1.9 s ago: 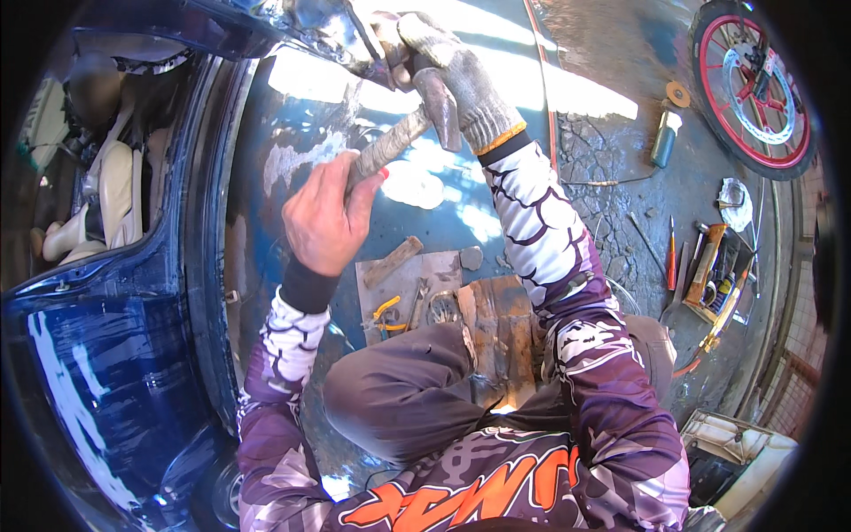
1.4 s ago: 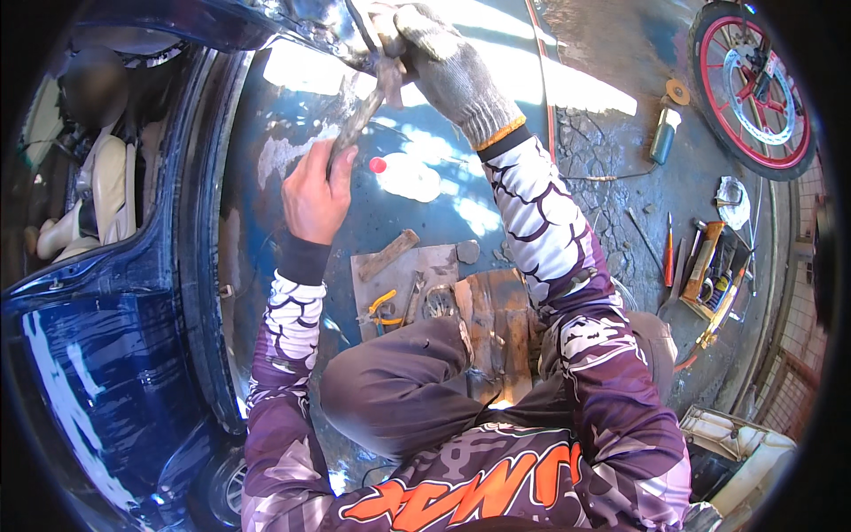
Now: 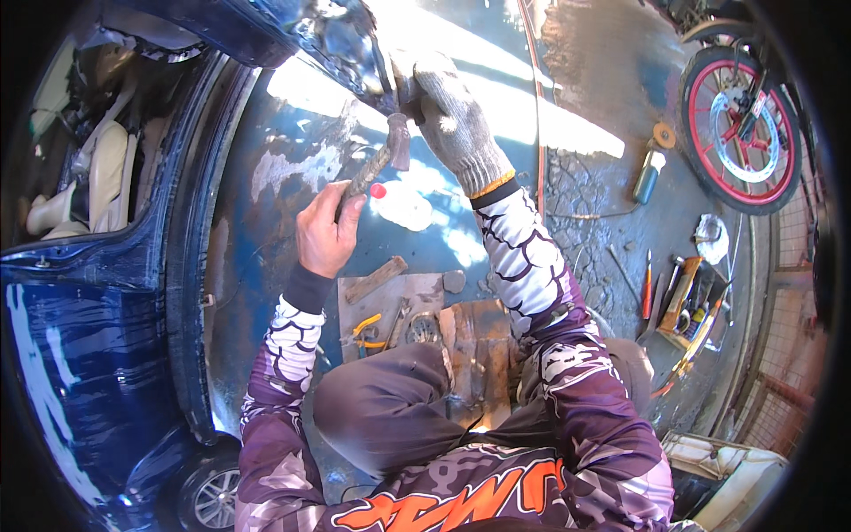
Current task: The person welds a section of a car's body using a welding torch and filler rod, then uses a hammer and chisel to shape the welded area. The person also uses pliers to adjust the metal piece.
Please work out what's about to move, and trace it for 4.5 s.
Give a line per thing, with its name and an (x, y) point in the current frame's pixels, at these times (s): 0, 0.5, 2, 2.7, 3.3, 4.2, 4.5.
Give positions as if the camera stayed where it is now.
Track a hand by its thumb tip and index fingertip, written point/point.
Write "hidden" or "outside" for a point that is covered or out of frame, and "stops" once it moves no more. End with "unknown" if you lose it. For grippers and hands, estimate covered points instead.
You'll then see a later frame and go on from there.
wooden-handled body hammer: (380, 160) (305, 123) (324, 95) (333, 132) (405, 327) hidden hidden
curved steel dolly block: (404, 88) (389, 28) (380, 31) (553, 80) (678, 163) (633, 291) (638, 311)
yellow-handled pliers: (364, 334) (364, 334) (364, 334) (364, 334) (364, 334) (377, 301) (293, 267)
left hand: (361, 192)/(349, 182) (315, 160)/(323, 149) (360, 131)/(374, 127) (287, 221)/(292, 172) (389, 326)/(378, 331) (369, 297)/(366, 302) (295, 275)/(297, 277)
right hand: (416, 94)/(406, 79) (405, 22)/(395, 20) (390, 21)/(381, 36) (453, 80)/(430, 77) (713, 147)/(685, 134) (685, 279)/(654, 251) (684, 308)/(659, 278)

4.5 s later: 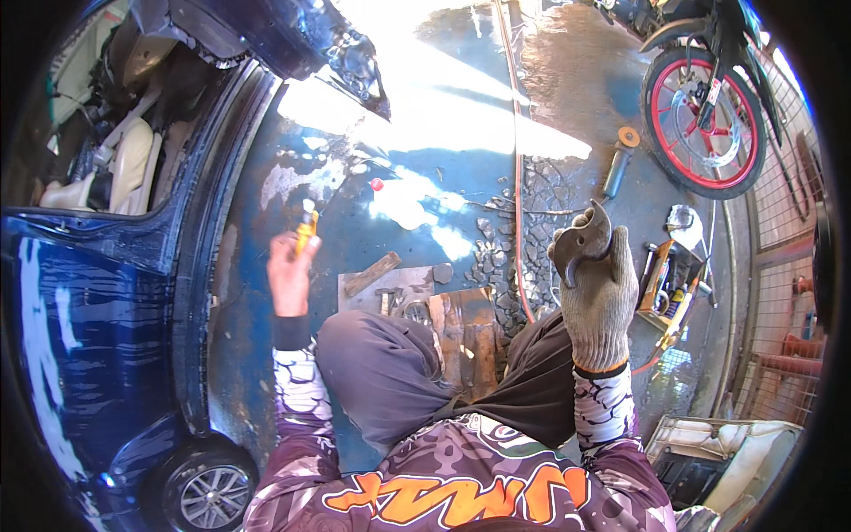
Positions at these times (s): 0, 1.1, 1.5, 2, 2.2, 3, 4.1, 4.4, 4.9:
curved steel dolly block: (582, 242) (541, 314) (544, 317) (544, 317) (547, 314) (541, 311) stops
yellow-handled pliers: (307, 229) (330, 80) (328, 77) (330, 72) (333, 73) (300, 88) (322, 81) stops
left hand: (306, 241)/(307, 244) (343, 95)/(312, 106) (337, 91)/(308, 104) (340, 96)/(313, 104) (345, 105)/(332, 98) (309, 105)/(299, 100) (328, 100)/(309, 105) (341, 96)/(319, 109) (340, 90)/(314, 100)
right hand: (623, 235)/(595, 213) (555, 313)/(540, 295) (554, 319)/(543, 296) (566, 311)/(540, 299) (569, 308)/(543, 295) (568, 301)/(539, 297) stops

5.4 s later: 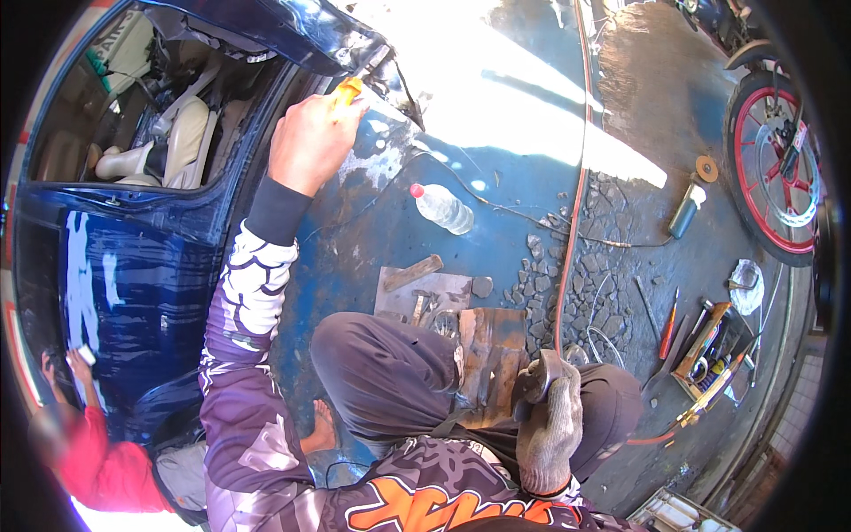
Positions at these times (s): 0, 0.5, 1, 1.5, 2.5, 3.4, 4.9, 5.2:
left hand: (363, 104)/(339, 113) (365, 102)/(340, 116) (362, 102)/(338, 122) (357, 107)/(337, 127) (380, 90)/(376, 112) (362, 108)/(341, 119) (370, 95)/(343, 114) (369, 101)/(341, 119)

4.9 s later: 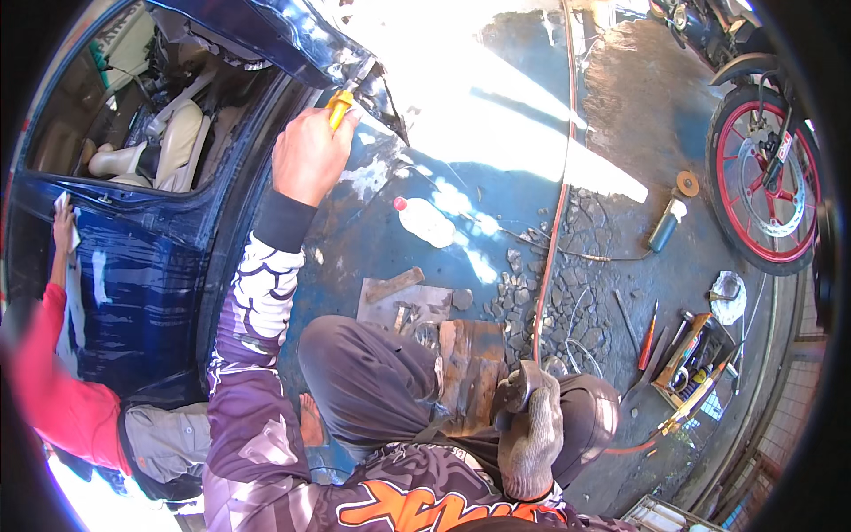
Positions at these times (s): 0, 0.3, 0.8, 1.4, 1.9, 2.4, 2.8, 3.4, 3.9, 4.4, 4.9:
curved steel dolly block: (515, 391) (516, 391) (517, 389) (517, 390) (515, 389) (513, 388) (513, 388) (513, 389) (512, 389) (517, 383) (534, 375)
yellow-handled pliers: (343, 101) (343, 104) (329, 96) (341, 93) (334, 92) (352, 118) (358, 111) (362, 110) (349, 109) (351, 242) (410, 292)
left hand: (358, 111)/(331, 128) (357, 116)/(330, 133) (346, 107)/(314, 130) (362, 100)/(334, 129) (347, 98)/(330, 111) (353, 133)/(338, 136) (357, 127)/(330, 135) (357, 125)/(335, 129) (345, 126)/(322, 131) (356, 252)/(351, 269) (410, 302)/(410, 313)
right hand: (549, 388)/(527, 368) (551, 387)/(528, 369) (549, 388)/(529, 369) (548, 390)/(529, 371) (546, 388)/(527, 370) (547, 384)/(529, 364) (544, 383)/(530, 364) (545, 385)/(529, 364) (547, 385)/(527, 366) (554, 377)/(536, 358) (567, 355)/(544, 346)

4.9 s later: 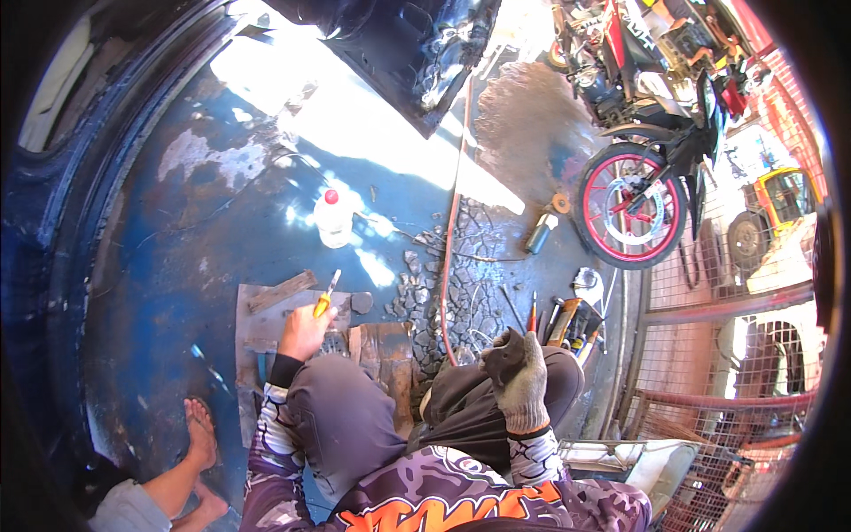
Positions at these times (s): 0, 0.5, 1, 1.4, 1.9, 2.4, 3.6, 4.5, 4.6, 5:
wooden-handled body hammer: (335, 344) (335, 344) (335, 344) (335, 344) (335, 344) (294, 338) (400, 161) (435, 137) (451, 143) (462, 140)
curved steel dolly block: (505, 358) (471, 314) (483, 278) (511, 289) (479, 294) (475, 297) (442, 127) (439, 110) (439, 106) (428, 104)
yellow-handled pliers: (324, 299) (321, 285) (387, 308) (278, 341) stops
left hand: (333, 311)/(328, 323) (327, 297)/(313, 292) (357, 305)/(322, 308) (288, 341)/(275, 342) (304, 351)/(290, 342) (301, 349)/(290, 349) (376, 197)/(376, 197) (378, 174)/(364, 176) (381, 180)/(370, 176) (371, 172)/(357, 173)
right hand: (533, 335)/(507, 333) (499, 290)/(474, 292) (519, 260)/(498, 255) (541, 276)/(524, 267) (508, 279)/(487, 274) (504, 281)/(482, 278) (451, 119)/(448, 107) (448, 107)/(446, 89) (452, 104)/(449, 83) (439, 109)/(439, 86)

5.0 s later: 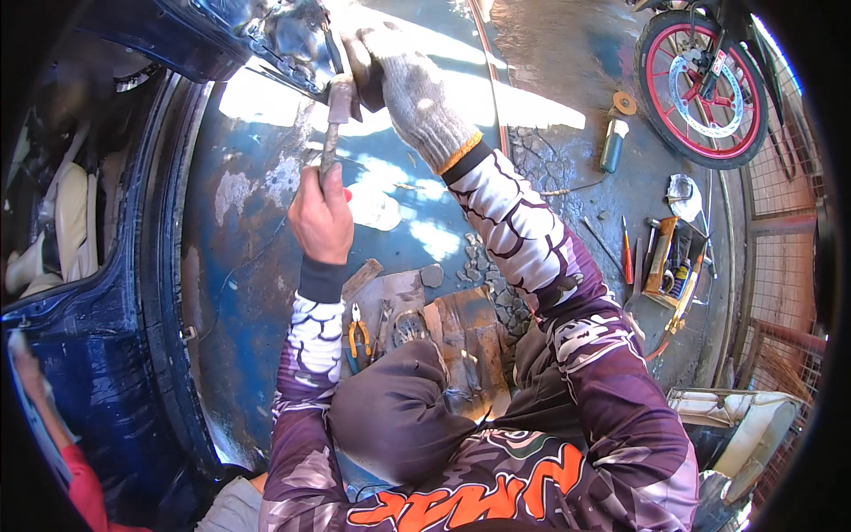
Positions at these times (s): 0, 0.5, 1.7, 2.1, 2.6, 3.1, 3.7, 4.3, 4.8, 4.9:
wooden-handled body hammer: (334, 130) (332, 152) (329, 170) (326, 156) (335, 172) (332, 156) (304, 126) (289, 174) (286, 153) (312, 133)
curved steel dolly block: (362, 70) (356, 55) (359, 75) (362, 83) (363, 94) (360, 80) (343, 51) (332, 53) stops
left hand: (333, 177)/(331, 179) (345, 194)/(361, 187) (345, 189)/(363, 188) (345, 189)/(369, 193) (354, 204)/(372, 206) (349, 190)/(363, 195) (327, 165)/(367, 172) (324, 193)/(325, 189) (311, 186)/(328, 182) (318, 180)/(337, 181)
right hand: (377, 69)/(363, 45) (367, 54)/(356, 40) (375, 84)/(360, 50) (379, 92)/(360, 61) (382, 102)/(362, 65) (373, 81)/(357, 49) (363, 62)/(352, 36) (343, 54)/(336, 31) (354, 76)/(346, 54) (355, 84)/(347, 62)

